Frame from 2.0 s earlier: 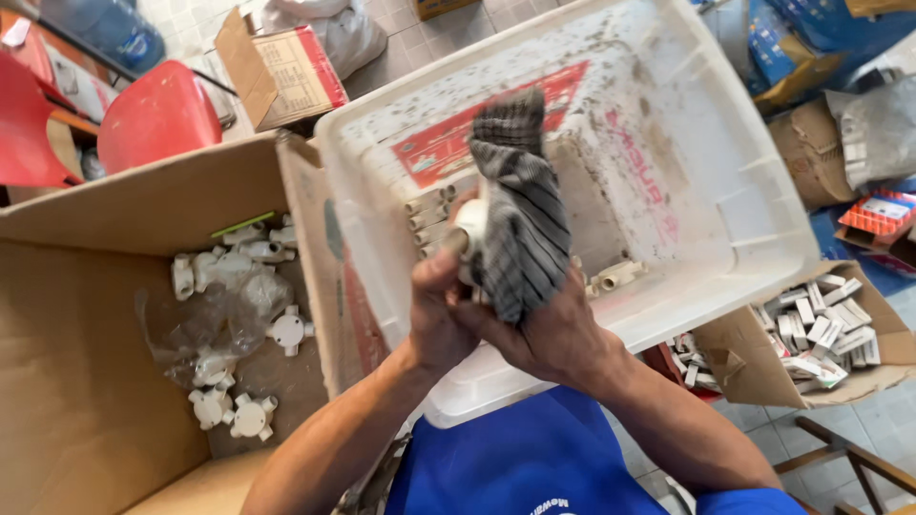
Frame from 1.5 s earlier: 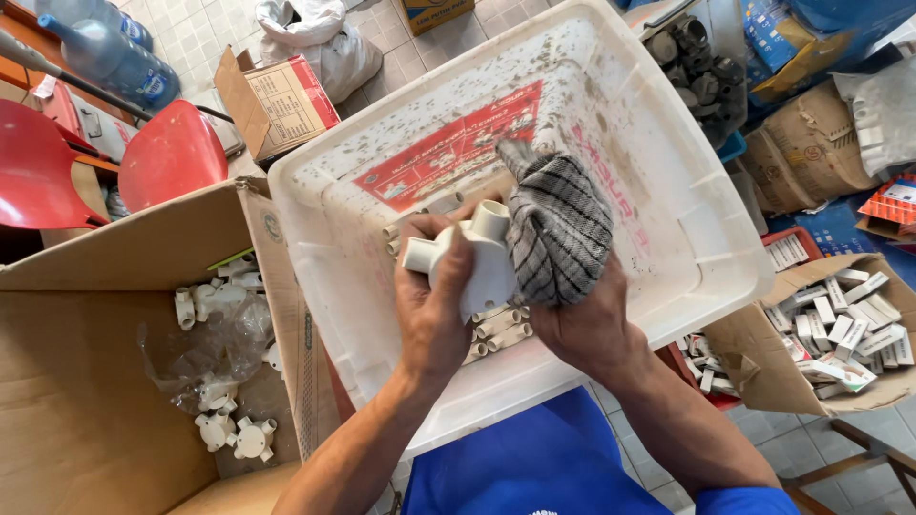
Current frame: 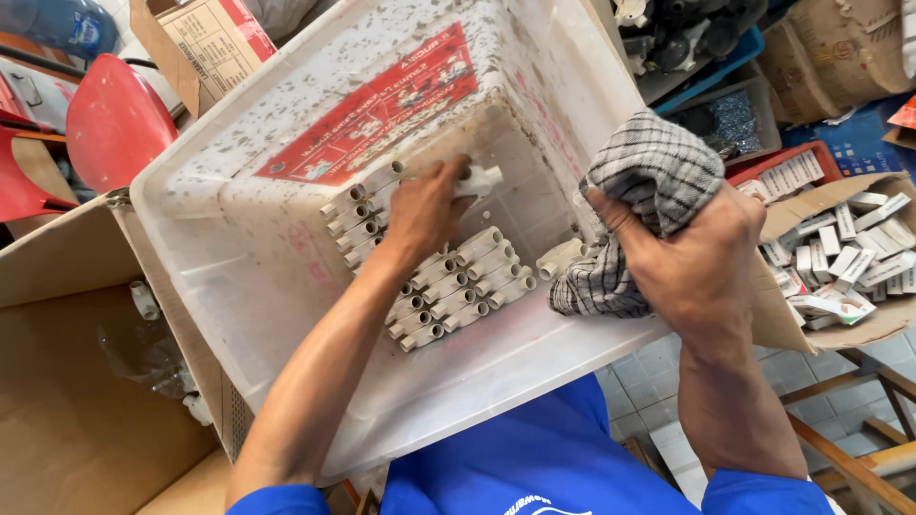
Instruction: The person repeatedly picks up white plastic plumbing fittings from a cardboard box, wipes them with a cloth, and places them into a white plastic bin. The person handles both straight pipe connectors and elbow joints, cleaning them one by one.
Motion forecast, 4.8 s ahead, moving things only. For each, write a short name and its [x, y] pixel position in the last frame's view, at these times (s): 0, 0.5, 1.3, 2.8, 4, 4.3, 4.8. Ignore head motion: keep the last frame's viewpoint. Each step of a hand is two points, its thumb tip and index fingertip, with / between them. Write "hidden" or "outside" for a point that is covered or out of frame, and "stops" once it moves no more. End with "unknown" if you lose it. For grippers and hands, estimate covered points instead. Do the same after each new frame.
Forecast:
grey checked cloth: [640, 200] [638, 201] [630, 201] [272, 399] [380, 337] [278, 347] [419, 286]
white plastic junction fitting: [472, 182] [470, 226] [470, 228] [250, 348] hidden hidden hidden
white plastic junction fitting: hidden hidden hidden [257, 330] [264, 391] [275, 382] [339, 346]
left hand: [474, 202]/[469, 174] [464, 245]/[458, 227] [473, 247]/[477, 211] [264, 346]/[240, 323] [317, 431]/[176, 323] [370, 394]/[203, 358] [362, 393]/[297, 317]
right hand: [590, 197]/[615, 190] [585, 206]/[610, 189] [578, 203]/[604, 187] [255, 430]/[282, 410] [379, 356]/[374, 334] [295, 440]/[284, 362] [429, 316]/[444, 302]

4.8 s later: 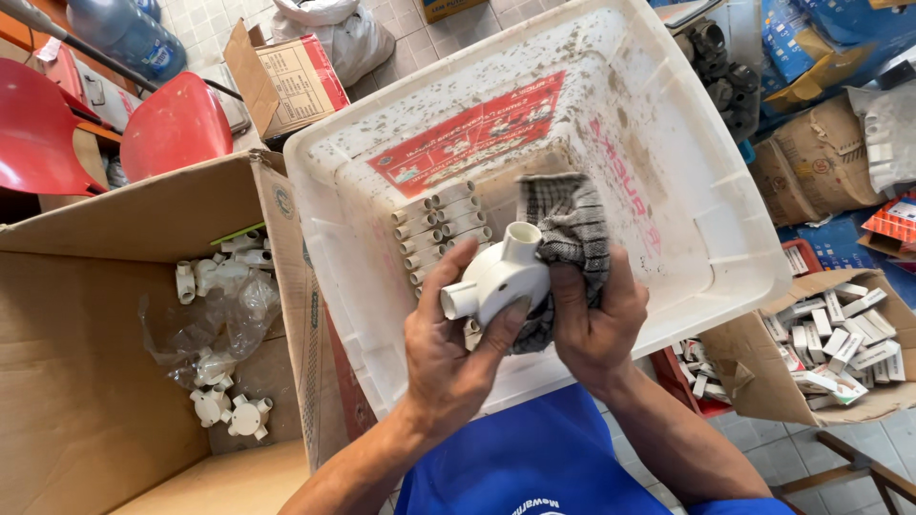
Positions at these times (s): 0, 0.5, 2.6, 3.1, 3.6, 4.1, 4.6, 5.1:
grey checked cloth: [564, 243] [534, 239] [542, 241] [594, 259] [612, 262] [729, 243] [736, 242] [721, 248]
white plastic junction fitting: [501, 278] [530, 287] [515, 302] [544, 323] [591, 335] [590, 238] [530, 225] [525, 231]
left hand: [517, 321]/[464, 250] [523, 326]/[515, 289] [568, 351]/[519, 243] [570, 385]/[558, 265] [569, 299]/[588, 270] [580, 225]/[581, 234] [535, 234]/[526, 230] [516, 259]/[532, 227]
right hand: [574, 268]/[581, 262] [572, 239]/[563, 260] [599, 280]/[564, 243] [599, 271]/[602, 279] [694, 299]/[634, 267] [784, 216]/[769, 227] [793, 215]/[763, 243] [769, 232]/[747, 253]

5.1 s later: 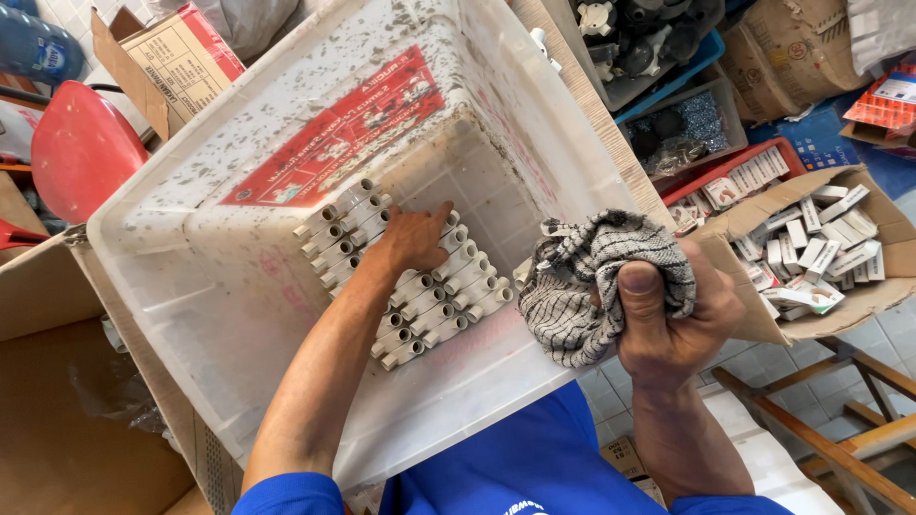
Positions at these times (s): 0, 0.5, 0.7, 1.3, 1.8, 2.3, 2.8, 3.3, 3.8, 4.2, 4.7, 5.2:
grey checked cloth: [594, 283] [575, 257] [408, 275] [168, 444] [201, 440] [120, 463] [258, 444] [403, 370] [412, 368] [566, 337] [587, 276] [607, 263]
white plastic junction fitting: hidden hidden hidden hidden [285, 398] outside outside [292, 397] [336, 360] [470, 327] [483, 234] [430, 196]
left hand: [437, 258]/[452, 214] [445, 263]/[464, 197] [407, 349]/[437, 248] outside/[54, 457] [306, 414]/[288, 376] [162, 505]/[78, 501] outside/[177, 437] [298, 398]/[307, 345] [355, 380]/[403, 331] [435, 325]/[481, 297] [486, 270]/[473, 200] [426, 218]/[422, 190]
right hand: [639, 268]/[629, 279] [603, 251]/[594, 230] [417, 328]/[421, 278] [187, 476]/[182, 440] [201, 462]/[215, 437] [129, 504]/[135, 485] [266, 460]/[276, 439] [392, 425]/[420, 374] [396, 393]/[428, 303] [634, 261]/[585, 258] [538, 231]/[574, 230] [598, 213]/[606, 221]

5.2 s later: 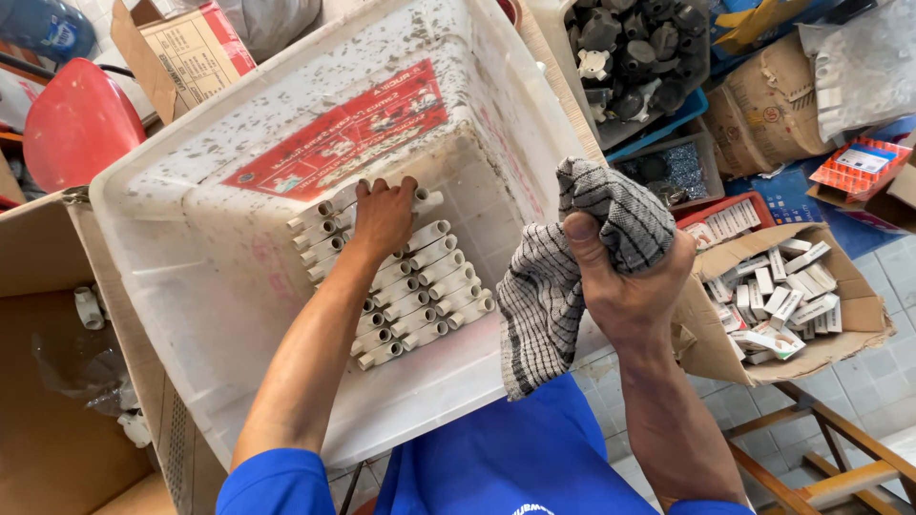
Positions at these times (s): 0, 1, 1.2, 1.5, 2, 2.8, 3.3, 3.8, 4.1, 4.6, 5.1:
grey checked cloth: [580, 265] [575, 251] [476, 260] [188, 379] [142, 445] [4, 495] [275, 337] [444, 305] [475, 290] [575, 216] [578, 226]
white plastic junction fitting: [174, 435] [174, 435] [174, 435] [174, 435] [181, 433] [114, 393] [248, 365] [372, 323] [389, 290] [417, 167] [409, 193]
left hand: [416, 223]/[415, 196] [398, 222]/[412, 207] [379, 224]/[390, 209] [107, 405]/[147, 406] [163, 457]/[160, 424] [106, 430]/[128, 404] [186, 427]/[209, 385] [287, 337]/[395, 333] [332, 282]/[396, 298] [423, 199]/[410, 168] [409, 212]/[407, 197]
right hand: [575, 216]/[582, 227] [568, 204]/[585, 187] [489, 252]/[497, 200] [214, 401]/[231, 335] [145, 475]/[154, 454] [36, 503]/[34, 509] [236, 340]/[261, 308] [392, 319]/[406, 298] [432, 312]/[439, 277] [525, 234]/[546, 230] [535, 240]/[549, 225]

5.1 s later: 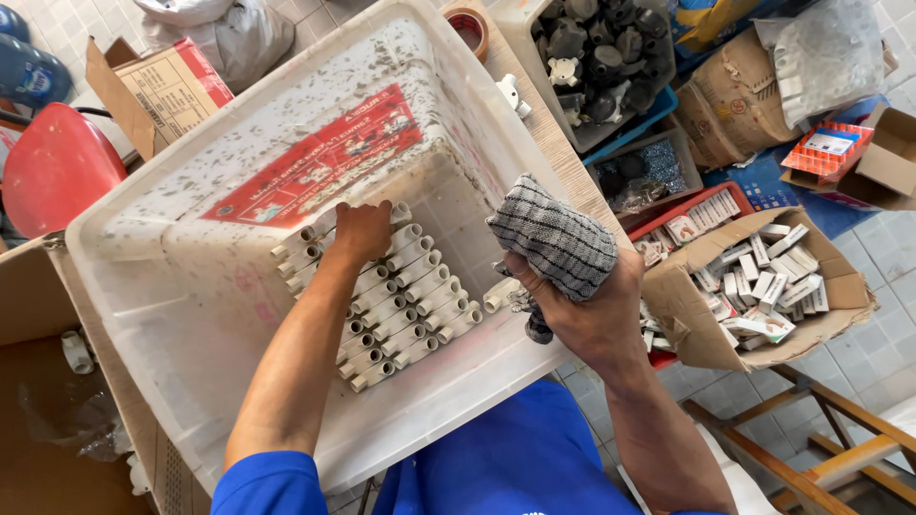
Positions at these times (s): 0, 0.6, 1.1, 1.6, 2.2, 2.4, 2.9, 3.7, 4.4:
grey checked cloth: [551, 246] [490, 238] [196, 439] [184, 434] [3, 472] [177, 399] [368, 308] [493, 216] [540, 226]
white plastic junction fitting: [139, 475] [139, 475] [139, 475] [148, 464] [110, 477] [71, 490] [300, 370] [383, 186] [385, 202]
left hand: [394, 236]/[390, 221] [386, 220]/[389, 207] [96, 441]/[110, 457] [180, 468]/[128, 464] outside/[123, 470] outside/[161, 470] [253, 324]/[332, 317] [387, 214]/[371, 196] [386, 216]/[387, 202]
right hand: [511, 262]/[524, 247] [467, 274]/[489, 239] [203, 475]/[214, 459] [183, 482]/[202, 462] outside [146, 477]/[196, 436] [349, 323]/[371, 305] [478, 251]/[503, 247] [515, 267]/[548, 250]

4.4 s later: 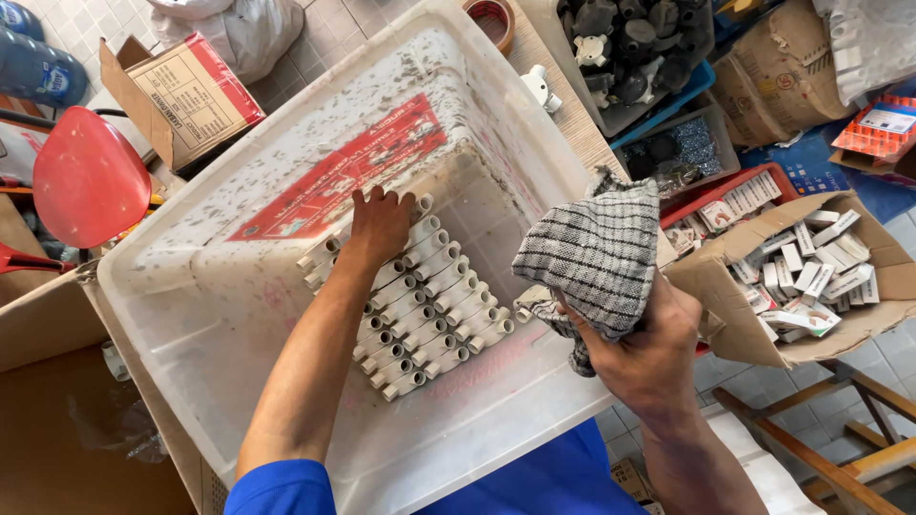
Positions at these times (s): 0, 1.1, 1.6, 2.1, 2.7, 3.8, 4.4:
grey checked cloth: [594, 260] [592, 254] [452, 339] [283, 444] [247, 491] [301, 440] [483, 359]
white plastic junction fitting: hidden hidden hidden hidden [204, 361] outside [419, 384]
left hand: [412, 223]/[412, 207] [417, 245]/[425, 188] outside [225, 337]/[222, 319] [222, 370]/[211, 352] outside/[279, 435] [428, 378]/[425, 381]
right hand: [565, 304]/[603, 287] [551, 285]/[595, 268] [433, 361]/[445, 346] [284, 486]/[289, 463] outside/[250, 502] [298, 461]/[339, 389] [451, 367]/[463, 367]

